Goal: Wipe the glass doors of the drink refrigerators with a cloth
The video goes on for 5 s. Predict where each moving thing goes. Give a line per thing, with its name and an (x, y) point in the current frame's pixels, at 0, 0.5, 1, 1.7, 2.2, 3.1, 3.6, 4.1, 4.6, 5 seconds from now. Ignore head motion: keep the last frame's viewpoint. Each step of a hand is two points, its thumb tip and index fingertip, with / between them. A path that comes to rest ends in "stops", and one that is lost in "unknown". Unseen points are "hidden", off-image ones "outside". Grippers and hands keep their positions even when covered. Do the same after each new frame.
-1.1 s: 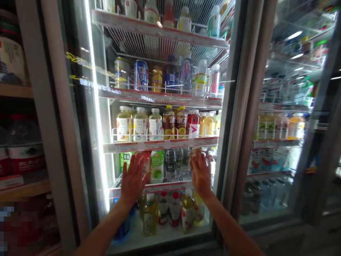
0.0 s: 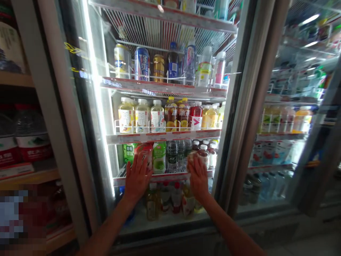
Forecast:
small beige cloth: (193, 158) (191, 167) (186, 144) (150, 164) (148, 142) (141, 141) (144, 165) (128, 160) (110, 155) (99, 150)
left hand: (151, 170)/(147, 158) (151, 173)/(148, 161) (147, 173)/(144, 161) (129, 170)/(122, 157) (124, 171)/(116, 157) (121, 175)/(114, 161) (145, 176)/(139, 162) unknown
right hand: (198, 170)/(195, 160) (195, 177)/(191, 166) (183, 164)/(179, 151) (159, 171)/(149, 162) (151, 159)/(142, 148) (145, 161)/(135, 151) (149, 176)/(144, 171) (173, 160)/(166, 151) (173, 161)/(166, 152) (180, 150)/(178, 138)

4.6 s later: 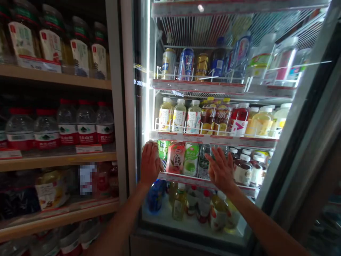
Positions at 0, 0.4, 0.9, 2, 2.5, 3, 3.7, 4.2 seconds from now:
small beige cloth: (153, 148) (146, 142) (167, 122) (158, 93) (177, 79) (211, 93) (197, 69) (232, 105)
left hand: (161, 161)/(161, 150) (158, 152)/(158, 140) (173, 135)/(174, 121) (171, 110)/(172, 92) (182, 98)/(186, 78) (201, 99)/(212, 84) (201, 89)/(208, 68) (219, 110)/(237, 96)
right hand: (210, 165)/(205, 154) (221, 155)/(221, 142) (222, 149)/(228, 135) (230, 144)/(238, 129) (232, 128)/(237, 112) (238, 128)/(244, 110) (251, 127)/(259, 109) (253, 130)/(261, 112)

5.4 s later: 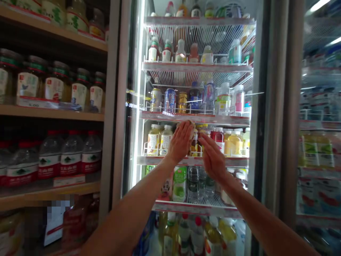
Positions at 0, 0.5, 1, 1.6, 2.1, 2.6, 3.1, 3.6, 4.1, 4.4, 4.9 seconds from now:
small beige cloth: (190, 127) (179, 127) (180, 137) (261, 115) (231, 131) (193, 158) (205, 162) (197, 166) (205, 164) (221, 171) (250, 176)
left hand: (191, 139)/(192, 125) (169, 152)/(161, 133) (168, 151)/(162, 136) (167, 151)/(160, 135) (174, 160)/(165, 144) (175, 181)/(171, 165) (173, 187)/(171, 170) (170, 197)/(171, 180) (176, 205)/(180, 188) (180, 204)/(182, 187) (180, 201)/(181, 184)
right hand: (205, 149)/(200, 135) (180, 134)/(177, 124) (187, 141)/(183, 134) (244, 125)/(247, 111) (227, 145)/(224, 131) (208, 167)/(199, 156) (211, 174)/(201, 163) (200, 186)/(190, 174) (208, 188)/(199, 176) (227, 191)/(218, 178) (246, 192)/(246, 178)

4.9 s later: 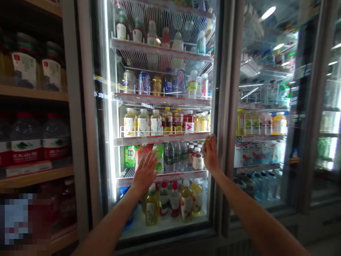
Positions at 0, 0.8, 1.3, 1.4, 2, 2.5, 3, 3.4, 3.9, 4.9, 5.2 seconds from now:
small beige cloth: (208, 144) (170, 148) (148, 153) (140, 170) (122, 146) (134, 160) (155, 146) (180, 134) (197, 133) (200, 122) (193, 123)
left hand: (156, 171)/(158, 158) (140, 174)/(142, 161) (128, 174)/(129, 160) (126, 174)/(126, 160) (110, 174)/(109, 158) (116, 171)/(116, 156) (135, 160)/(136, 145) (140, 157)/(138, 143) (147, 153)/(144, 139) (149, 149)/(144, 133) (147, 148)/(143, 133)
right hand: (206, 156)/(205, 145) (172, 163)/(164, 155) (152, 166)/(143, 158) (146, 170)/(135, 164) (127, 163)/(115, 154) (141, 163)/(128, 158) (161, 156)/(153, 149) (183, 147)/(179, 138) (194, 142)/(192, 131) (194, 133)/(193, 122) (188, 133)/(186, 123)

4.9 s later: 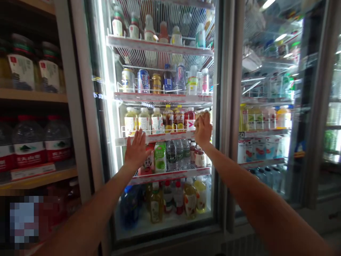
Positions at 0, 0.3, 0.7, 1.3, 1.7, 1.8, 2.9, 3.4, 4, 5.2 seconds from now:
small beige cloth: (202, 118) (194, 119) (189, 120) (174, 128) (183, 124) (181, 131) (164, 133) (165, 132) (155, 112) (110, 79)
left hand: (151, 147)/(146, 132) (149, 147)/(145, 132) (149, 148)/(144, 133) (149, 150)/(143, 134) (149, 151)/(142, 134) (148, 151)/(143, 135) (164, 147)/(163, 137) (173, 139)/(169, 126) (154, 119)/(153, 106) (125, 84)/(117, 68)
right hand: (196, 129)/(195, 118) (190, 130)/(188, 120) (187, 131)/(184, 121) (179, 137)/(173, 128) (186, 134)/(182, 124) (187, 137)/(181, 127) (166, 143)/(165, 131) (176, 139)/(172, 130) (189, 115)/(195, 103) (196, 102)/(200, 91)

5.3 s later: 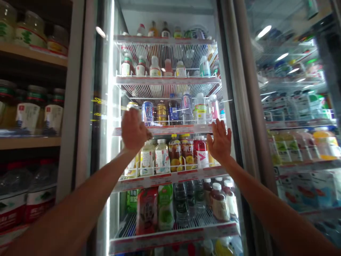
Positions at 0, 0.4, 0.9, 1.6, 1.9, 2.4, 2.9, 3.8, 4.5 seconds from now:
small beige cloth: (140, 122) (141, 116) (149, 112) (160, 108) (167, 108) (164, 92) (150, 44) (162, 23) (129, 16)
left hand: (137, 124)/(131, 110) (146, 118)/(139, 106) unknown
right hand: (208, 135)/(212, 122) (201, 127)/(205, 114) (200, 129)/(204, 115) (202, 129)/(204, 117) (200, 128)/(203, 115) (187, 93)/(189, 83) (184, 38)/(187, 33) (179, 27)/(181, 20) (181, 33)/(182, 23)

